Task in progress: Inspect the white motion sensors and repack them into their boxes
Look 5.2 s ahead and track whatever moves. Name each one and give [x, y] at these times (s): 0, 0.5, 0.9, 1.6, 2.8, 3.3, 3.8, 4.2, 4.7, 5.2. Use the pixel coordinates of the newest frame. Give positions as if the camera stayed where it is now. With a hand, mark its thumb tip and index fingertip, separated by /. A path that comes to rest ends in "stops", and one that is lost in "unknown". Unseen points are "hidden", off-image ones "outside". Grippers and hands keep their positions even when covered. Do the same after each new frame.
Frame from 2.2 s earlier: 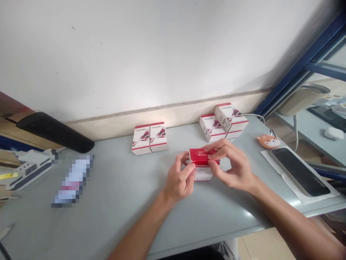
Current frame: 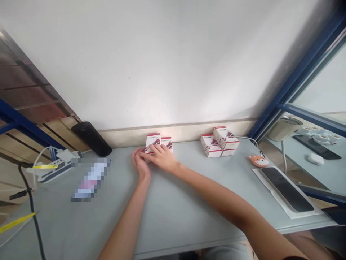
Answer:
red and white sensor box: [210, 145] [210, 145] [210, 144] [200, 148] [193, 161] [197, 165] [192, 166] [191, 168] [192, 168] [188, 161]
small white mounting bracket: hidden hidden hidden hidden hidden [201, 162] [192, 164] [192, 163] [192, 164] [195, 163]
right hand: [151, 156]/[140, 153] [143, 156]/[139, 149] [205, 141]/[202, 136] [202, 154]/[202, 146] [203, 162]/[200, 157] [217, 148]/[214, 166] [205, 160]/[197, 155] [200, 166]/[191, 158] [202, 165]/[194, 158] [204, 160]/[196, 157]

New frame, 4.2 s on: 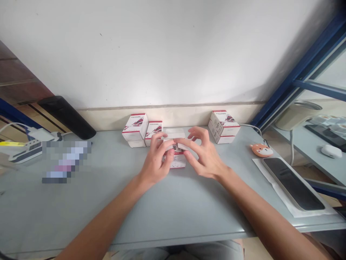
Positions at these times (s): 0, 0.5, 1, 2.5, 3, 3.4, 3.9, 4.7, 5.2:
red and white sensor box: [176, 154] [177, 154] [172, 146] [172, 142] [173, 143] [169, 142] [178, 144] [180, 145] [183, 143]
small white mounting bracket: [176, 147] [175, 149] [181, 147] hidden hidden [191, 145] stops
left hand: [170, 149]/[176, 143] [176, 152]/[165, 147] [179, 153]/[175, 150] [175, 149]/[174, 137] [176, 149]/[177, 140] [173, 147]/[170, 134] [178, 152]/[179, 141] [180, 154]/[182, 146] [178, 154]/[180, 136]
right hand: [185, 151]/[176, 142] [188, 150]/[179, 142] [192, 145]/[182, 141] [187, 145]/[186, 145] [186, 148]/[183, 143] [198, 137]/[196, 137] [198, 136]/[192, 135] [184, 143]/[185, 146] [201, 127]/[200, 131]

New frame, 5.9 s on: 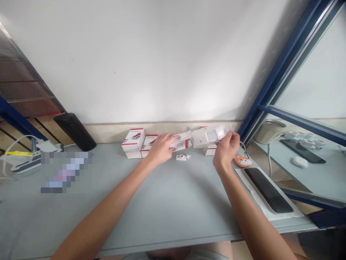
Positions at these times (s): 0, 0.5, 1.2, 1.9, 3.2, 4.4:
white motion sensor: [207, 136] [200, 139] [178, 162] [169, 171] [167, 174] [165, 173]
clear plastic bag: [211, 135] [204, 138] [187, 151] [183, 133] [180, 133] [180, 133]
left hand: [171, 147]/[179, 138] [179, 153]/[182, 143] [170, 162]/[180, 166] [165, 158]/[177, 162] [163, 166]/[171, 175] [160, 167]/[170, 175]
right hand: [231, 131]/[226, 134] [221, 133]/[217, 136] [205, 134]/[204, 139] [192, 130]/[194, 127] [217, 125]/[204, 133] [204, 132]/[205, 131]

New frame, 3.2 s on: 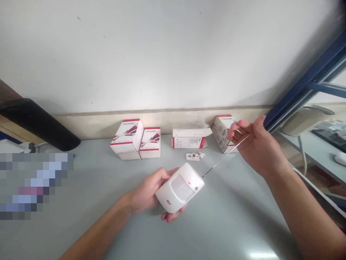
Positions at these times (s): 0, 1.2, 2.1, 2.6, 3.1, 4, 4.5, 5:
white motion sensor: [180, 188] [177, 186] [171, 171] [160, 164] [170, 173] [184, 187] [181, 184] [182, 181]
clear plastic bag: [193, 125] [193, 125] [193, 125] [192, 125] [199, 144] [209, 144] [204, 144] [198, 145]
left hand: [173, 177]/[186, 190] [169, 176]/[183, 188] [164, 163]/[179, 170] [155, 162]/[166, 162] [164, 169]/[176, 175] [171, 178]/[192, 181] [170, 177]/[188, 183] [167, 171]/[186, 161]
right hand: [260, 114]/[235, 126] [235, 124]/[234, 122] [193, 160]/[185, 152] [209, 125]/[203, 127] [215, 135]/[214, 132] [224, 133]/[224, 131] [219, 134]/[220, 133] [215, 138]/[215, 134]

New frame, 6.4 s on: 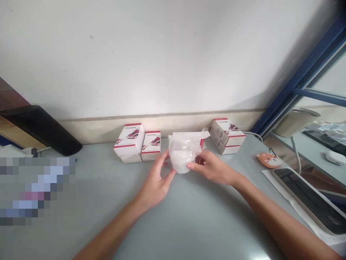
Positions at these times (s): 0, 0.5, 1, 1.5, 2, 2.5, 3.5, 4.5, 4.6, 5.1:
white motion sensor: [182, 156] [182, 162] [181, 162] [181, 162] [170, 157] [168, 156] [173, 154] [175, 165] [177, 163] [179, 158]
clear plastic bag: [184, 152] [182, 156] [182, 161] [182, 160] [170, 155] [165, 155] [173, 153] [175, 165] [177, 163] [179, 158]
left hand: [177, 168]/[174, 150] [182, 176]/[178, 157] [182, 173]/[177, 156] [185, 179]/[179, 159] [168, 156]/[171, 150] [164, 152]/[167, 145] [174, 164]/[158, 140] [166, 154]/[172, 148] [161, 153]/[173, 151] [173, 160]/[175, 170]
right hand: [186, 165]/[188, 167] [188, 167]/[192, 170] [190, 171]/[192, 174] [185, 177]/[183, 171] [182, 170]/[189, 174] [188, 153]/[186, 146] [191, 152]/[194, 157] [189, 151]/[197, 163] [190, 150]/[197, 162] [194, 146]/[198, 160]

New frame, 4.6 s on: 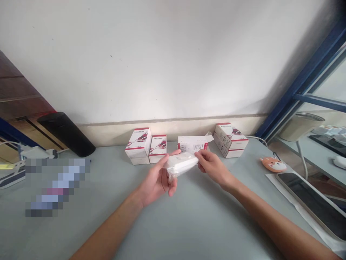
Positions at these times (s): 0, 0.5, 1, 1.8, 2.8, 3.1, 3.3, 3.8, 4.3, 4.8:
red and white sensor box: [192, 144] [192, 144] [192, 144] [199, 145] [191, 186] [190, 183] stops
white motion sensor: [182, 164] [184, 159] [175, 167] [239, 121] [189, 159] [187, 167] [187, 172] [192, 175] [188, 176] [186, 176]
clear plastic bag: [182, 164] [184, 159] [175, 166] [246, 117] [189, 153] [188, 162] [188, 168] [192, 172] [189, 175] [185, 174]
left hand: [168, 154]/[178, 153] [178, 161]/[180, 170] [162, 151]/[166, 178] [210, 142]/[204, 134] [184, 182]/[172, 152] [183, 181]/[173, 152] [182, 185]/[179, 158] [182, 188]/[194, 172] [183, 190]/[178, 159] [183, 194]/[177, 162]
right hand: [194, 152]/[200, 164] [197, 149]/[202, 162] [187, 170]/[195, 167] [230, 128]/[240, 114] [199, 178]/[199, 144] [202, 171]/[196, 172] [201, 173]/[196, 172] [214, 171]/[200, 176] [209, 183]/[198, 184] [202, 186]/[190, 182]

